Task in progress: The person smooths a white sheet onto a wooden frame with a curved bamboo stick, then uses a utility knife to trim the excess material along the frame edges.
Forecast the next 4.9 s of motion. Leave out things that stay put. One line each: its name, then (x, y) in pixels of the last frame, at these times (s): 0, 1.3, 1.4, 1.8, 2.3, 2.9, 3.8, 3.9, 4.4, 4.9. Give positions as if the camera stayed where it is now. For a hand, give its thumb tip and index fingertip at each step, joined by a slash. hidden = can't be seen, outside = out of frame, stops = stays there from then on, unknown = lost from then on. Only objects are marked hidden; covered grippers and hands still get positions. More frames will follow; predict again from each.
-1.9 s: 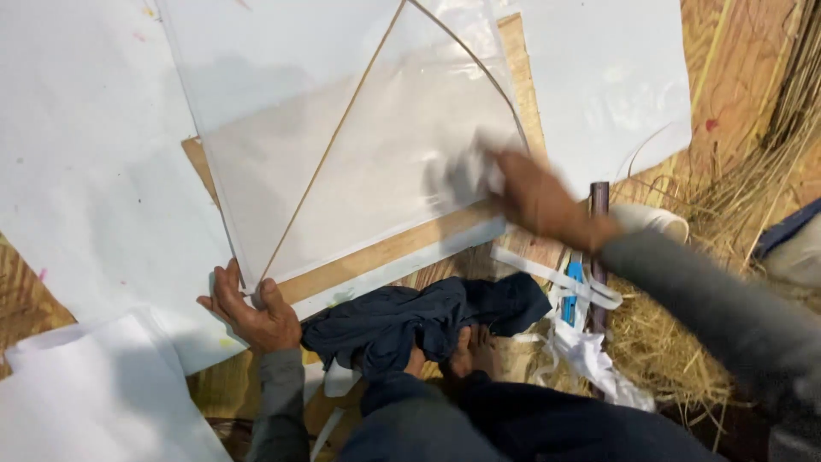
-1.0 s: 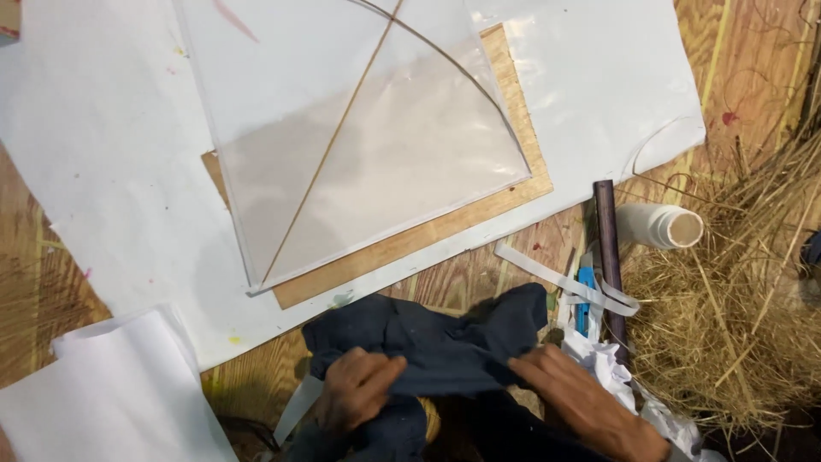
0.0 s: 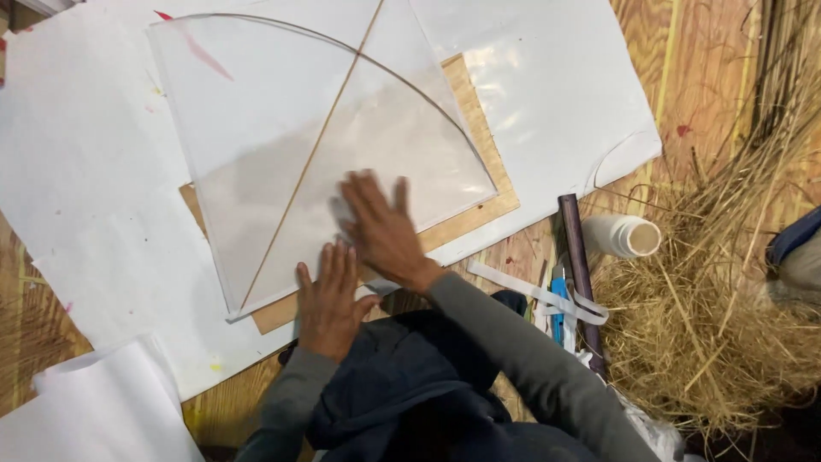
translucent white kite with bamboo frame: (327, 128) (332, 110) (333, 110) (335, 106) (339, 102) (340, 103) (387, 117) (388, 116) (300, 119) (292, 136)
left hand: (381, 296)/(354, 249) (268, 306)/(260, 302) (295, 299)/(285, 294) (312, 283)/(289, 283) (312, 283)/(291, 283) (325, 288)/(327, 292) (294, 204)/(295, 206) (296, 203)/(295, 209) (281, 262)/(285, 278) (315, 264)/(321, 272)
right hand: (340, 222)/(337, 181) (445, 115)/(450, 75) (415, 135)/(424, 94) (328, 263)/(340, 207) (479, 117)/(545, 63) (446, 217)/(469, 188) (446, 296)/(460, 266) (449, 295)/(462, 266) (464, 244)/(481, 211) (490, 184)/(487, 176)

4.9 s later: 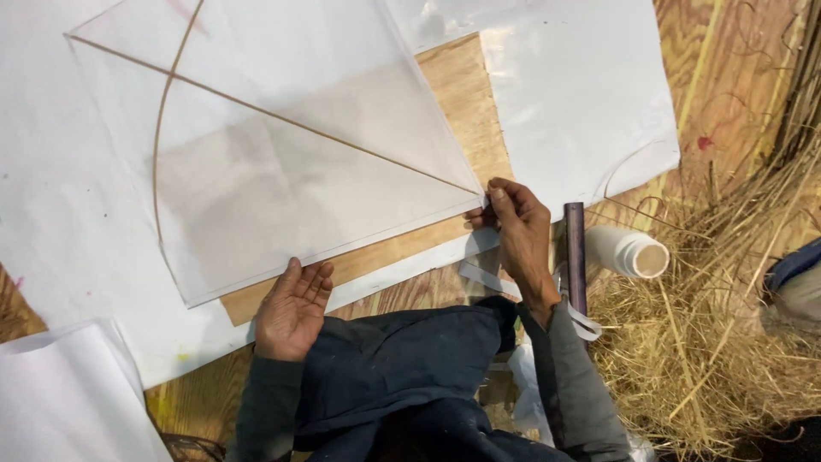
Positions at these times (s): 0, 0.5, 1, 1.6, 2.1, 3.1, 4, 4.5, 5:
translucent white kite with bamboo frame: (276, 118) (288, 118) (285, 120) (300, 120) (294, 113) (284, 119) (282, 119) (288, 118) (268, 125)
blue utility knife: (532, 332) (532, 332) (532, 332) (570, 328) (626, 298) (522, 146) (498, 164) (538, 262) hidden
left hand: (296, 260)/(302, 269) (297, 261)/(306, 268) (302, 260)/(309, 264) (386, 264)/(384, 254) (478, 174)/(456, 179) (469, 131)/(450, 132) (470, 133)/(450, 132) (463, 149)/(452, 141) (413, 211)/(409, 158)
right hand: (494, 192)/(491, 181) (489, 198)/(498, 182) (572, 331)/(586, 319) (542, 369)/(573, 331) (574, 360)/(597, 328) (486, 199)/(501, 177) (470, 217)/(490, 193) (512, 308)/(539, 282) (499, 152)/(524, 123)

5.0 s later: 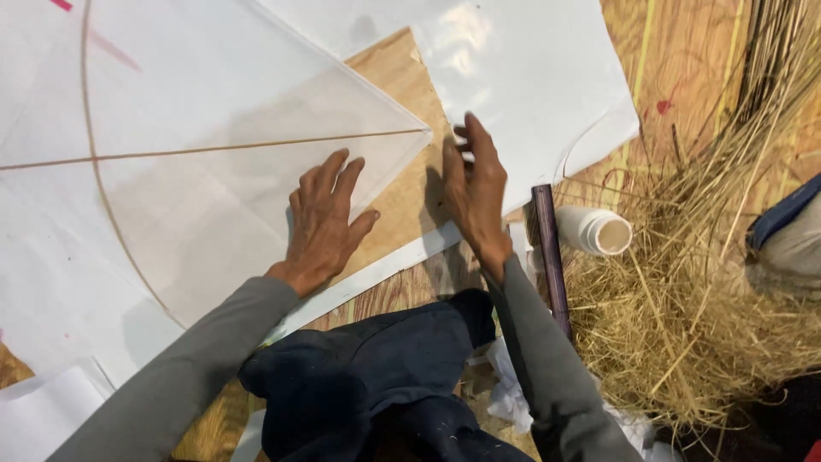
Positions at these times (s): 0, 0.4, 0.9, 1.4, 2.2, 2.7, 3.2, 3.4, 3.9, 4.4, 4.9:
translucent white kite with bamboo frame: (212, 149) (206, 151) (179, 155) (170, 158) (171, 154) (172, 154) (171, 153) (169, 152) (174, 152) (180, 153) (181, 151)
left hand: (372, 215)/(360, 164) (349, 237)/(331, 188) (357, 237)/(361, 210) (352, 227)/(353, 231) (357, 220)/(351, 226) (353, 212)/(346, 221) (350, 214)/(342, 213) (349, 217)/(338, 213) (339, 224)/(329, 218) (295, 260)/(288, 257) (291, 251)/(286, 261)
right hand: (447, 146)/(468, 114) (425, 135)/(439, 113) (400, 175)/(414, 154) (398, 190)/(417, 148) (408, 191)/(397, 158) (398, 194)/(416, 135) (394, 194)/(423, 125) (392, 191)/(435, 122) (388, 194)/(444, 130) (388, 190)/(439, 135) (390, 192)/(438, 139)

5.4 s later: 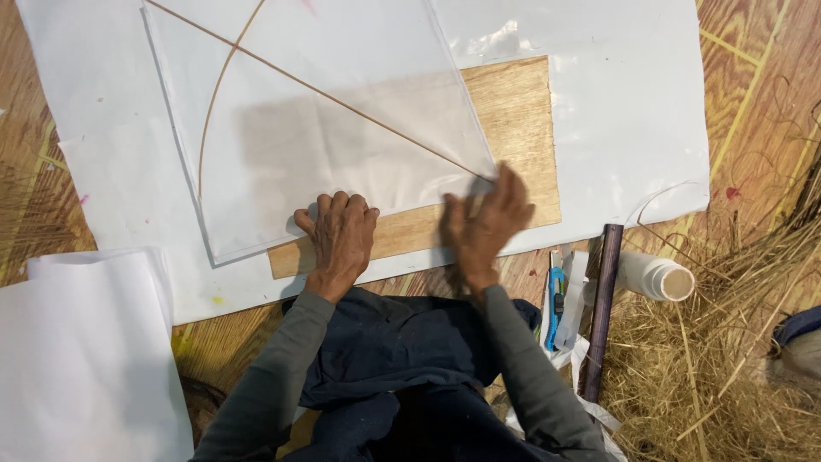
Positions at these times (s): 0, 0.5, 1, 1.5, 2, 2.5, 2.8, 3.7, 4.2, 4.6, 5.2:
translucent white kite with bamboo frame: (323, 94) (321, 92) (322, 95) (356, 86) (387, 67) (385, 65) (384, 65) (384, 65) (380, 63) (410, 61) (416, 59)
left hand: (372, 213)/(363, 221) (370, 214)/(361, 222) (370, 212)/(361, 224) (405, 204)/(394, 209) (401, 211)/(392, 211) (404, 204)/(396, 210) (396, 198)/(391, 206) (398, 197)/(391, 207) (422, 194)/(409, 195) (405, 209)/(398, 210) (406, 199)/(400, 210)
right hand: (445, 193)/(501, 162) (493, 182)/(562, 160) (496, 185)/(520, 166) (529, 172)/(557, 153) (560, 153)/(580, 139) (561, 152)/(581, 139) (561, 153)/(583, 139) (519, 164)/(589, 140) (454, 182)/(450, 150) (484, 172)/(474, 143) (460, 168)/(509, 137)

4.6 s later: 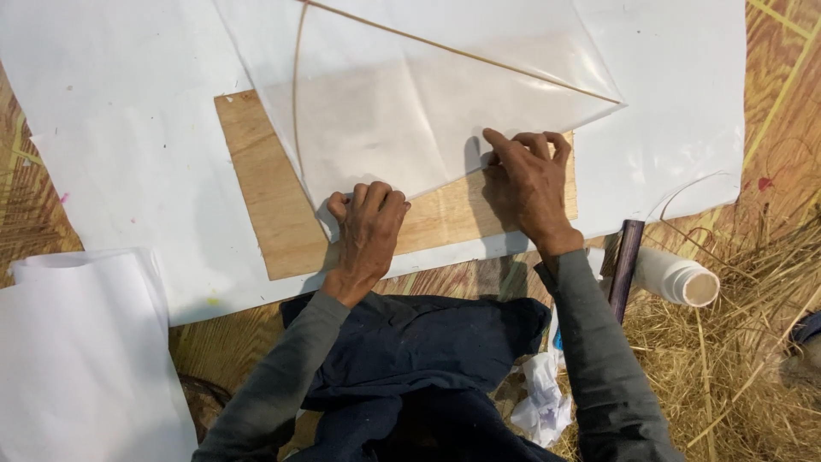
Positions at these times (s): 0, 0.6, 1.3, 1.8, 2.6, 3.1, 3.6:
left hand: (406, 207)/(399, 208) (408, 196)/(401, 207) (407, 198)/(398, 209) (397, 213)/(387, 216) (353, 229)/(349, 227) (341, 231)/(340, 237) (337, 232)/(336, 226)
right hand: (493, 165)/(483, 134) (467, 161)/(523, 128) (441, 173)/(500, 140) (450, 169)/(504, 137) stops

